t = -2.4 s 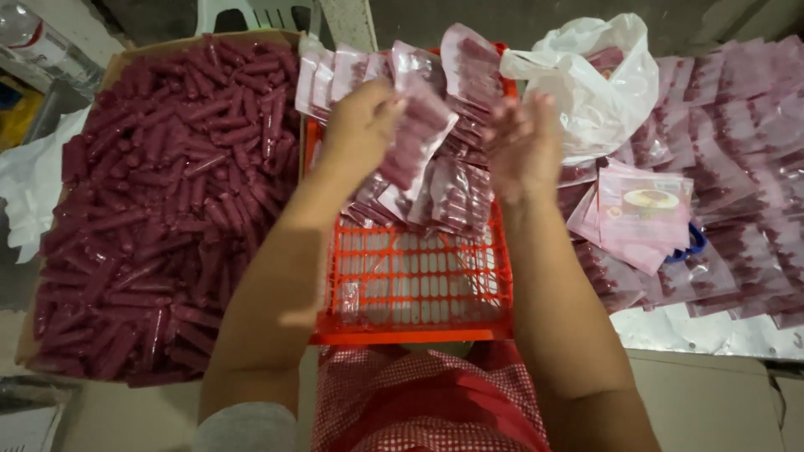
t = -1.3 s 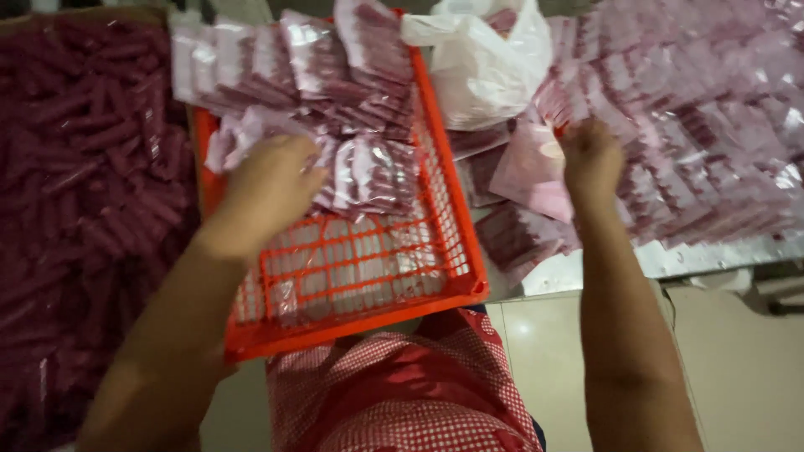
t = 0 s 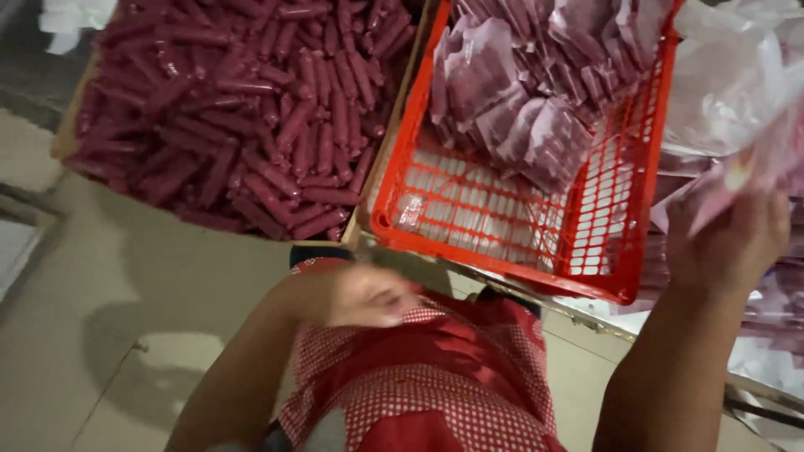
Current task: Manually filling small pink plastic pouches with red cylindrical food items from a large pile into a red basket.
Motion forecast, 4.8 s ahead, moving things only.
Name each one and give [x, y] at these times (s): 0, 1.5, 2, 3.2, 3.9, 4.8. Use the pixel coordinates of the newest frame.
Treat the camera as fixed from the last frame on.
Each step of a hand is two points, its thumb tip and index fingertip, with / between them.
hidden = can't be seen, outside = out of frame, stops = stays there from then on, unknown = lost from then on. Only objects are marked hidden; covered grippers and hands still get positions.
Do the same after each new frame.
stack of empty pink pouches: [750, 169] [705, 200] [718, 206] [707, 186] [309, 11] [301, 85]
left hand: [394, 314]/[408, 304] [323, 330]/[318, 328] [333, 268]/[329, 267] [263, 251]/[263, 246] outside/[10, 127] [316, 38]/[320, 21]
right hand: [730, 184]/[726, 208] [736, 217]/[761, 212] [755, 209]/[775, 201] [708, 206]/[701, 190] [358, 37]/[359, 3] [320, 39]/[330, 24]

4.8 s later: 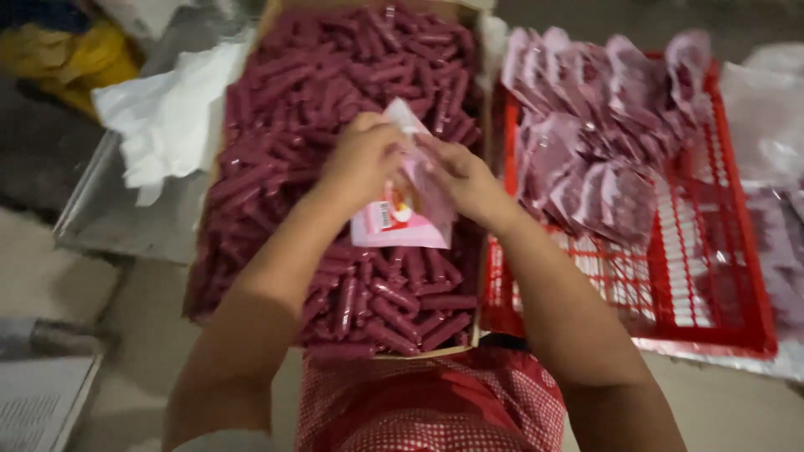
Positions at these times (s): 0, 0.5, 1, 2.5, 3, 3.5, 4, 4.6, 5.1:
pink plastic pouch: hidden [427, 172] [468, 147] [464, 151] [461, 161] [468, 165] [469, 148] [463, 155] [471, 153]
handful of red sausages: hidden hidden hidden [382, 98] [449, 171] [456, 172] [456, 159] [443, 144] [412, 144]
left hand: [403, 156]/[406, 141] [431, 153]/[408, 129] [455, 159]/[445, 145] [380, 121]/[382, 85] [439, 189]/[460, 155] [439, 185]/[462, 155] [455, 175]/[460, 143] [447, 153]/[443, 129] [414, 120]/[405, 103]
right hand: [415, 160]/[418, 144] [427, 163]/[433, 156] [509, 119]/[508, 105] [485, 136]/[484, 123] [473, 136]/[465, 130] [470, 132]/[460, 136] [465, 133]/[454, 129] [469, 126]/[461, 128] [481, 121]/[472, 120]

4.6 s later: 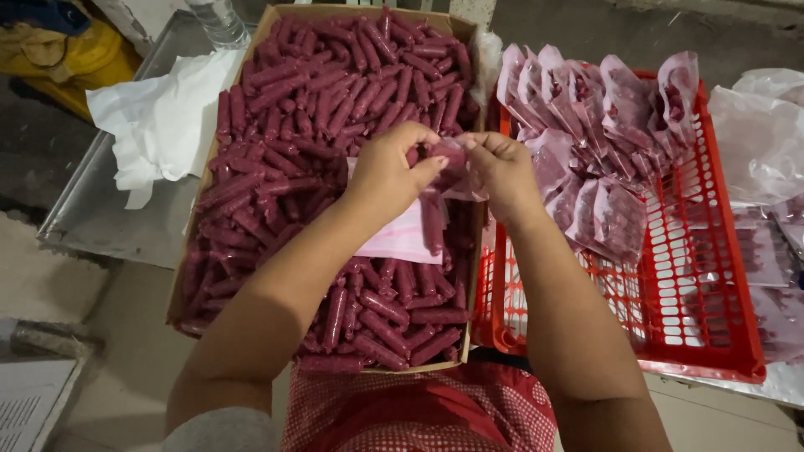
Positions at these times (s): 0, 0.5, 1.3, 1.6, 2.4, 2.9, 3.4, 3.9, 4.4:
pink plastic pouch: [457, 169] [465, 167] [471, 164] [468, 164] [445, 151] [460, 133] [479, 121] [491, 115] [486, 123]
handful of red sausages: [437, 158] [407, 157] [442, 174] [455, 174] [443, 180] [451, 147] [469, 137] [483, 134] [480, 145]
left hand: [441, 167]/[438, 143] [409, 133]/[401, 116] [434, 171]/[446, 148] [452, 186]/[452, 166] [430, 142]/[456, 110] [421, 148]/[446, 122] [395, 181]/[406, 163] [448, 200]/[439, 200] [474, 218]/[461, 209]
right hand: [464, 141]/[456, 142] [476, 136]/[467, 135] [484, 134]/[473, 133] [483, 133]/[473, 132] [509, 118]/[500, 123] [463, 160]/[446, 138] [527, 107]/[477, 105] [546, 111]/[503, 89] [543, 105]/[484, 102]

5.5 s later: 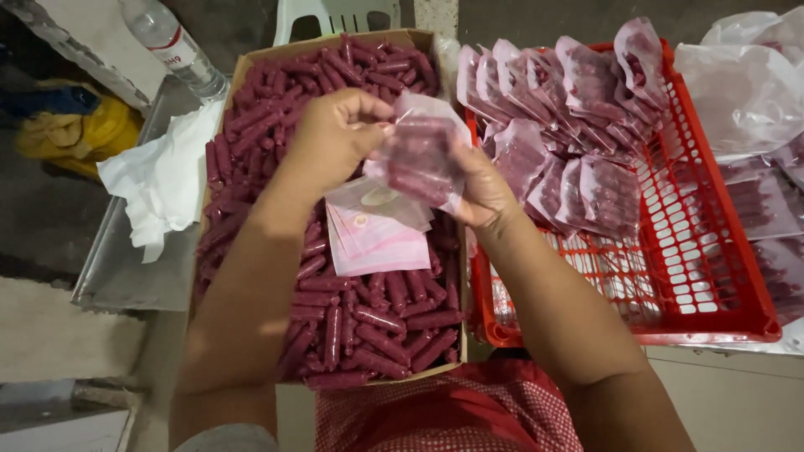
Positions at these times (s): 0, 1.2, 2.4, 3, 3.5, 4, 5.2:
pink plastic pouch: [421, 151] [418, 152] [555, 172] [547, 169] stops
pink plastic pouch: hidden hidden hidden [396, 195] [387, 193] [395, 131] [425, 162]
left hand: [386, 135]/[395, 125] [386, 166]/[376, 160] [543, 128]/[544, 107] [370, 199]/[365, 192] [360, 186]/[357, 177] [347, 160]/[366, 152] [346, 183]/[337, 141]
right hand: [448, 139]/[412, 128] [457, 121]/[417, 128] [719, 86]/[706, 88] [458, 138]/[455, 135] [430, 163]/[427, 155] [463, 124]/[405, 174] [439, 139]/[438, 138]

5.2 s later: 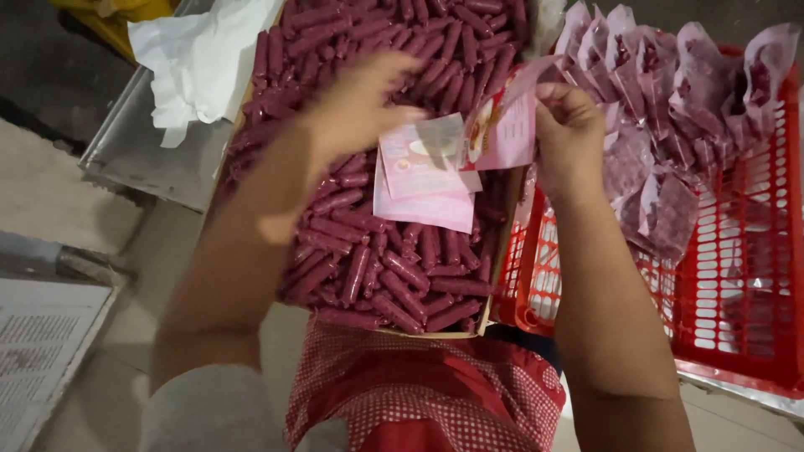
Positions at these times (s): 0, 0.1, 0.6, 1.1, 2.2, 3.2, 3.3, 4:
pink plastic pouch: [502, 119] [503, 122] [483, 141] [486, 136] [473, 163] [494, 159] [486, 156] [483, 156]
handful of red sausages: hidden hidden [282, 127] [332, 127] [453, 64] [466, 131] [469, 144] [469, 136]
single red sausage: hidden hidden hidden hidden hidden [471, 225] [478, 241] [478, 241]
left hand: [419, 117]/[418, 67] [350, 116]/[346, 56] [284, 166]/[286, 97] [321, 166]/[345, 113] [469, 45]/outside [474, 138]/[484, 111] [462, 146]/[474, 115] [468, 143]/[468, 87]
right hand: [527, 97]/[527, 95] [523, 99]/[524, 93] [495, 118]/[494, 105] [509, 113]/[515, 98] [491, 134]/[476, 116] [501, 110]/[487, 118] [498, 110]/[483, 119] [505, 105]/[486, 104]

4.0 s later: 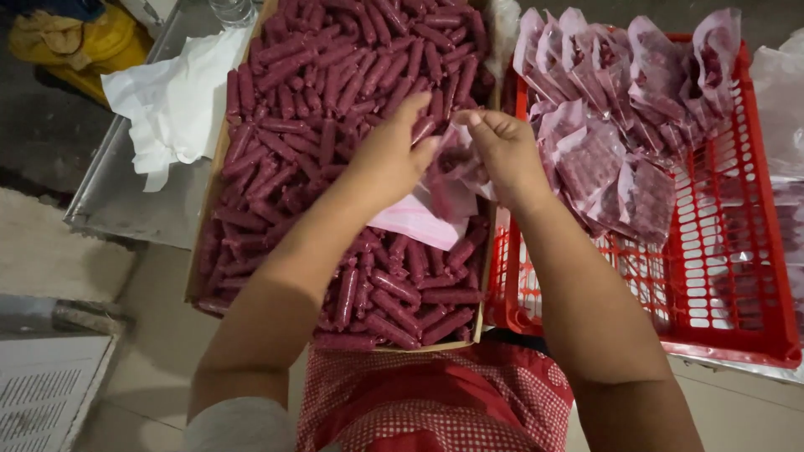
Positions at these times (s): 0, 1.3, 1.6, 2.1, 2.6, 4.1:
pink plastic pouch: [457, 166] [452, 126] [488, 93] [487, 107] [543, 87] [456, 115]
handful of red sausages: [440, 148] [450, 144] [469, 118] [472, 127] [531, 100] [453, 136]
single red sausage: [460, 255] [460, 255] [460, 255] [460, 255] [460, 255] [414, 72]
left hand: [439, 156]/[432, 102] [439, 121]/[466, 86] [452, 95]/[471, 79] [428, 108]/[452, 68] [472, 200]/[471, 180] [399, 84]/[393, 62]
right hand: [471, 115]/[454, 116] [490, 123]/[437, 126] [482, 130]/[479, 124] [497, 132]/[462, 103] [537, 92]/[525, 76] [467, 118]/[464, 118]

